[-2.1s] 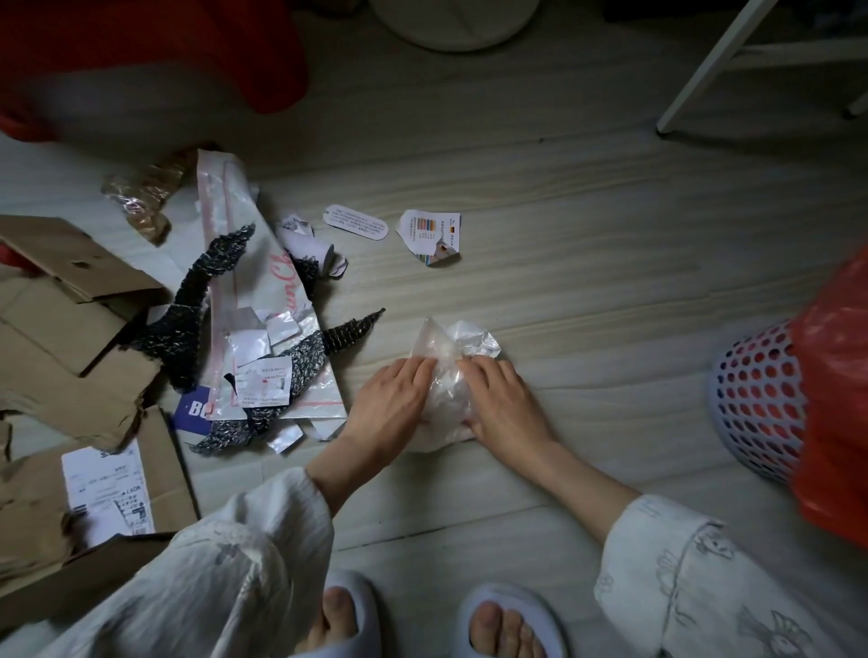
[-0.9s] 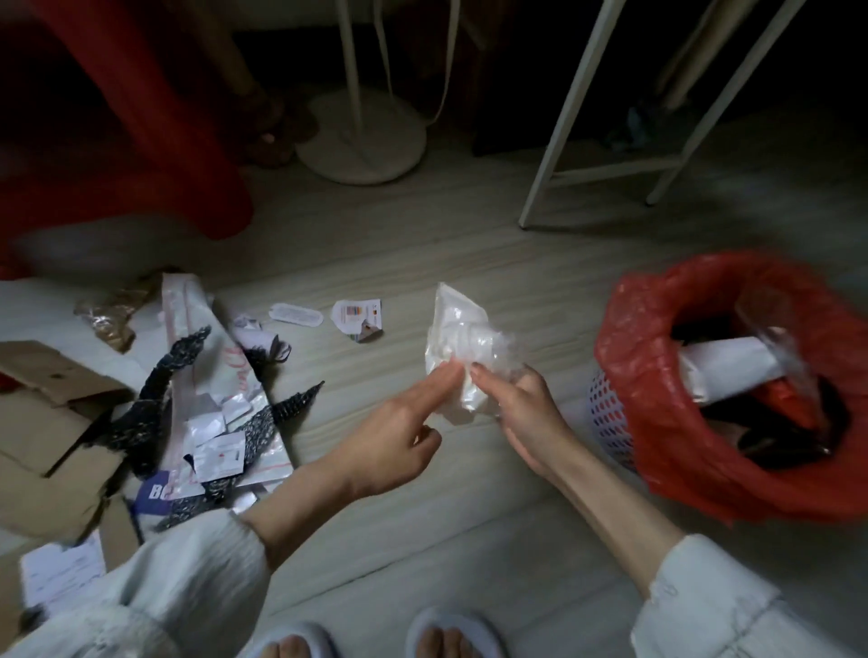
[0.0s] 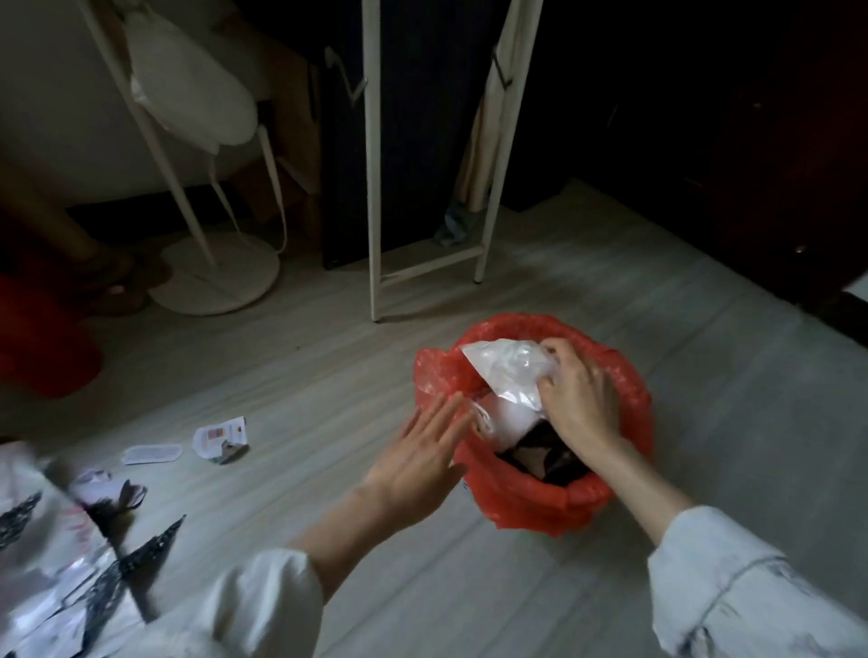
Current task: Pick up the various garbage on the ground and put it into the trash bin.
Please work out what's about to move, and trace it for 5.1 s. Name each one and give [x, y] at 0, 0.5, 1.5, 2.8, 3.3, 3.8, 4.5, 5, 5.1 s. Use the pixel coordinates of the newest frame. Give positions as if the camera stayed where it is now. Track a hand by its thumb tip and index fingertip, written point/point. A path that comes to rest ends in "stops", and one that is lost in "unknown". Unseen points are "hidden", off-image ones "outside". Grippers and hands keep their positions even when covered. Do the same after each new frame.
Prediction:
crumpled clear plastic bag: [513, 370] [517, 400] [500, 415] hidden hidden hidden hidden [517, 395] [517, 395]
torn barcode label: [221, 440] [221, 440] [221, 440] [219, 451] [195, 445] [226, 478] [269, 525] [319, 487] [335, 467]
white oval tag: [152, 453] [152, 453] [152, 453] [152, 453] [152, 453] [161, 466] [214, 486] [287, 429] [311, 400]
black bubble wrap strip: [122, 570] [122, 570] hidden [158, 532] [120, 522] [112, 528] [137, 545] [202, 510] [218, 474]
left hand: [470, 457]/[474, 398] [459, 477]/[467, 431] [422, 428]/[437, 406] [141, 556]/[159, 550] [118, 544]/[122, 533] [120, 577]/[140, 567] [148, 584]/[169, 571] [193, 532]/[225, 506] [206, 484]/[234, 460]
right hand: [545, 377]/[540, 346] [477, 419]/[473, 406] [485, 379]/[475, 386] [224, 481]/[222, 452] [206, 467]/[206, 456] [190, 482]/[179, 473] [224, 498]/[231, 487] [279, 446]/[281, 445] [301, 420]/[303, 417]

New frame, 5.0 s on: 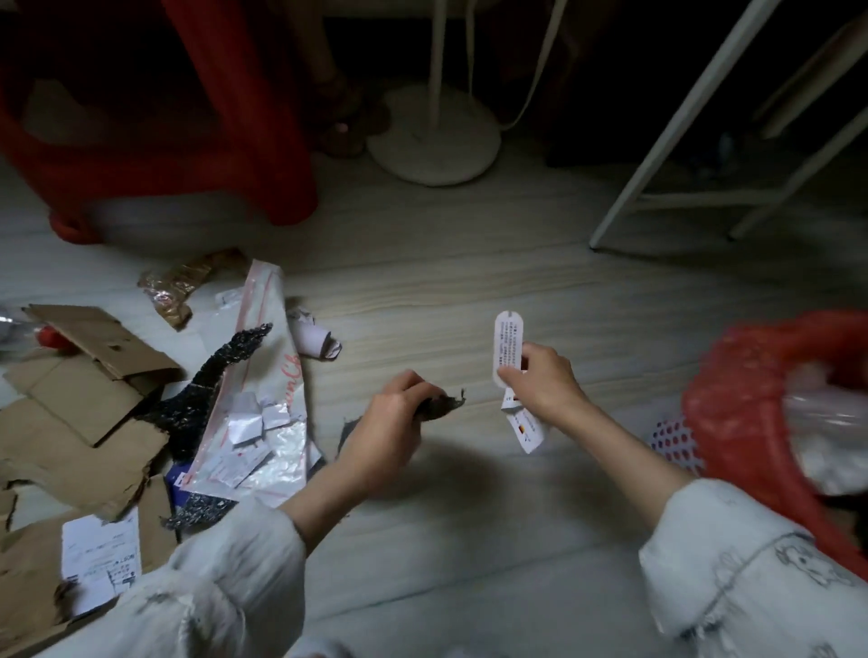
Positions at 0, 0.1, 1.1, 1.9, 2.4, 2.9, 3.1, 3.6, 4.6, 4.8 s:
torn barcode label: [523, 423] [563, 417] outside hidden hidden hidden hidden hidden hidden hidden
white oval tag: [509, 347] [561, 329] outside outside outside hidden hidden hidden hidden hidden
black bubble wrap strip: [427, 408] [477, 389] outside outside outside stops
white paper scraps: [244, 437] [244, 437] [244, 437] [244, 437] [244, 437] [244, 437] [244, 437] [244, 437] [235, 436] [235, 455]
small white paper pieces: [277, 415] [277, 415] [277, 415] [277, 415] [277, 415] [277, 415] [277, 415] [277, 415] [284, 424] [319, 432]
left hand: [400, 418]/[432, 404] [437, 382]/[468, 367] [846, 416]/[836, 404] [845, 544]/[763, 506] outside/[842, 492] [720, 487]/[718, 438] [203, 547]/[281, 479] [202, 482]/[224, 441] [235, 455]/[244, 439] [229, 459]/[233, 454]
right hand: [499, 364]/[495, 361] [547, 349]/[541, 345] outside [812, 514]/[793, 503] outside outside/[861, 418] [590, 546]/[533, 414] [283, 418]/[284, 387] [304, 427]/[299, 427] [331, 444]/[327, 422]

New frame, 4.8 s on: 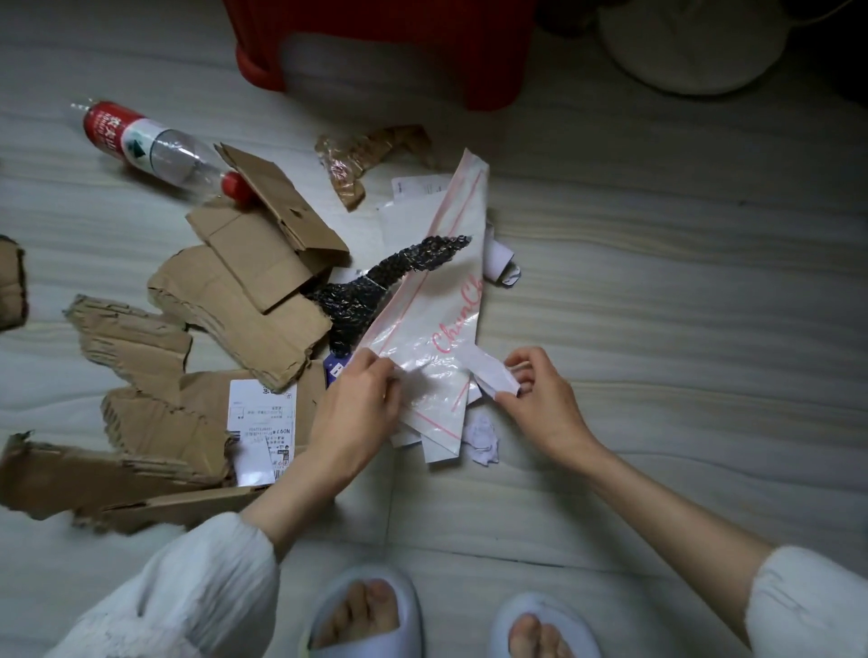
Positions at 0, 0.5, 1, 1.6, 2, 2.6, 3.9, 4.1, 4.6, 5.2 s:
white paper scraps: [403, 370] [418, 400] [475, 405] hidden outside hidden hidden hidden hidden hidden
small white paper pieces: [488, 370] [463, 436] [574, 434] outside outside outside stops
white zip bag with pink lettering: [437, 312] [437, 312] [437, 312] [437, 312] [437, 312] hidden [454, 333] [460, 356] [531, 385] [516, 398]
left hand: [394, 372]/[396, 367] [401, 425]/[418, 397] [442, 411]/[443, 402] outside outside unknown
right hand: [497, 387]/[497, 362] [475, 438]/[475, 415] [566, 435]/[566, 454] outside outside unknown

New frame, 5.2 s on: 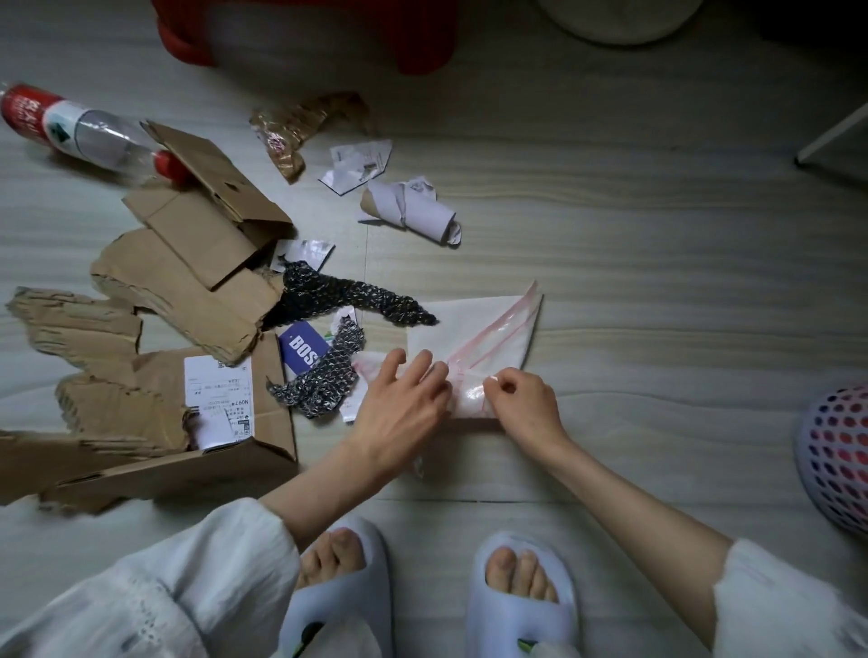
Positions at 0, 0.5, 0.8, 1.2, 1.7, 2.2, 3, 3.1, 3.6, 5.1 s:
white zip bag with pink lettering: [468, 353] [470, 375] [469, 371] [467, 363] [489, 329] [573, 268] hidden hidden hidden outside
left hand: [430, 407]/[427, 392] [447, 389]/[443, 371] [442, 407]/[453, 390] [437, 387]/[435, 386] [469, 324]/[450, 324] [547, 218]/[500, 243] unknown
right hand: [490, 378]/[491, 397] [469, 406]/[474, 387] [481, 378]/[489, 379] [490, 429]/[489, 378] [514, 319]/[505, 309] [619, 248]/[586, 244] unknown

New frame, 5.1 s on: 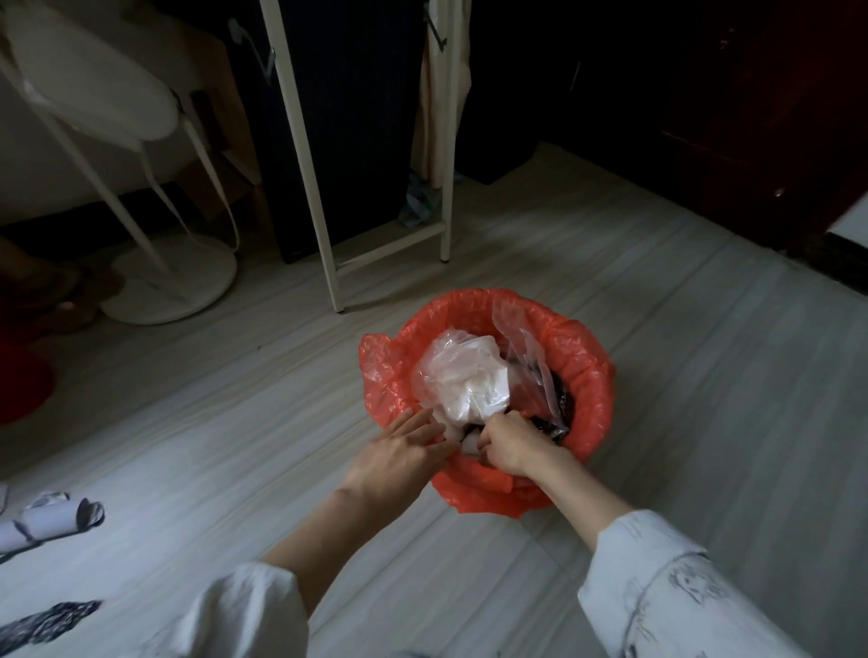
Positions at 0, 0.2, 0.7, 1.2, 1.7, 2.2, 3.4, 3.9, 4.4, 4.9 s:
white zip bag with pink lettering: [472, 442] [476, 442] [505, 441] stops
bunch of torn shipping labels: outside outside outside outside outside outside outside [137, 650] [66, 562] [430, 388]
bubble wrap scrap with white label: outside outside outside outside outside outside outside outside outside [195, 493]
left hand: [444, 470]/[453, 460] [435, 459]/[453, 430] [157, 526]/[204, 471] outside outside outside outside outside outside [179, 444]/[187, 440]
right hand: [488, 447]/[477, 444] [489, 443]/[469, 446] [268, 487]/[252, 444] outside outside outside [148, 652]/[151, 645] [157, 651]/[166, 647] [120, 561]/[111, 566] [436, 404]/[425, 414]

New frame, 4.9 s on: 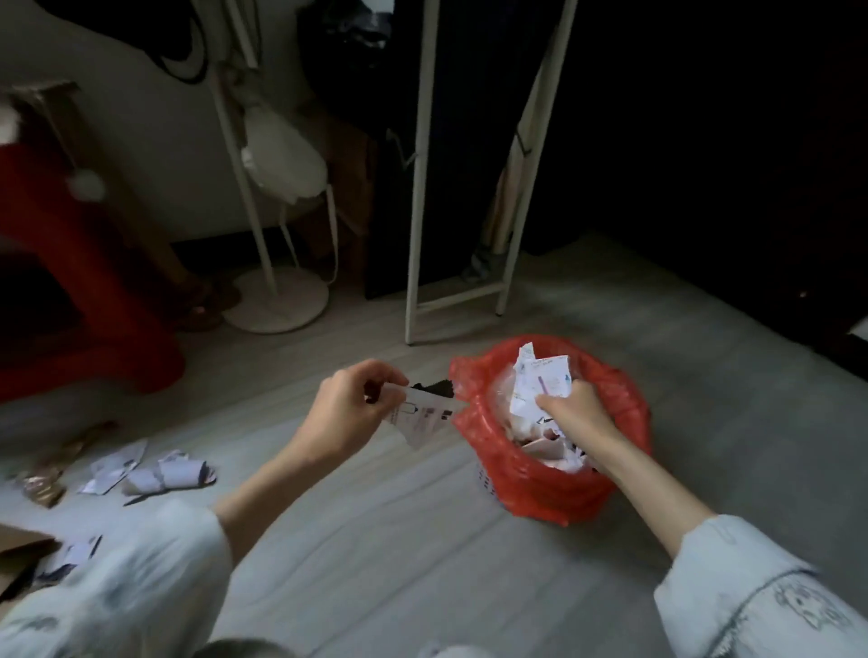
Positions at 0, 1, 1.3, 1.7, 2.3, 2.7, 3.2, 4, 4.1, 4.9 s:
bunch of torn shipping labels: [540, 383] [566, 448] [569, 457] [574, 477] hidden hidden hidden hidden hidden hidden
bubble wrap scrap with white label: [423, 408] [565, 417] [565, 417] [565, 417] hidden hidden hidden hidden hidden hidden
long black bubble wrap strip: [145, 559] [145, 559] [145, 559] [145, 559] [145, 559] [161, 556] [181, 585] [192, 583] [195, 588] [198, 537]
rolled white paper and cardboard scrap: [168, 475] [168, 475] [168, 475] [168, 475] [168, 475] [150, 477] [188, 507] [225, 508] [225, 506] [306, 453]
left hand: [393, 388]/[399, 386] [542, 440]/[539, 443] [464, 440]/[479, 420] [184, 448]/[213, 428] [114, 569]/[119, 535] [136, 551]/[122, 527] [131, 576]/[144, 542] [160, 589]/[165, 585] [163, 592]/[168, 589] [167, 520]/[170, 523]
right hand: [534, 401]/[528, 404] [580, 438]/[570, 445] [528, 415]/[520, 408] [305, 422]/[309, 397] [188, 491]/[186, 468] [149, 486]/[151, 463] [197, 514]/[196, 485] [233, 515]/[232, 500] [234, 514]/[231, 500] [277, 465]/[297, 438]

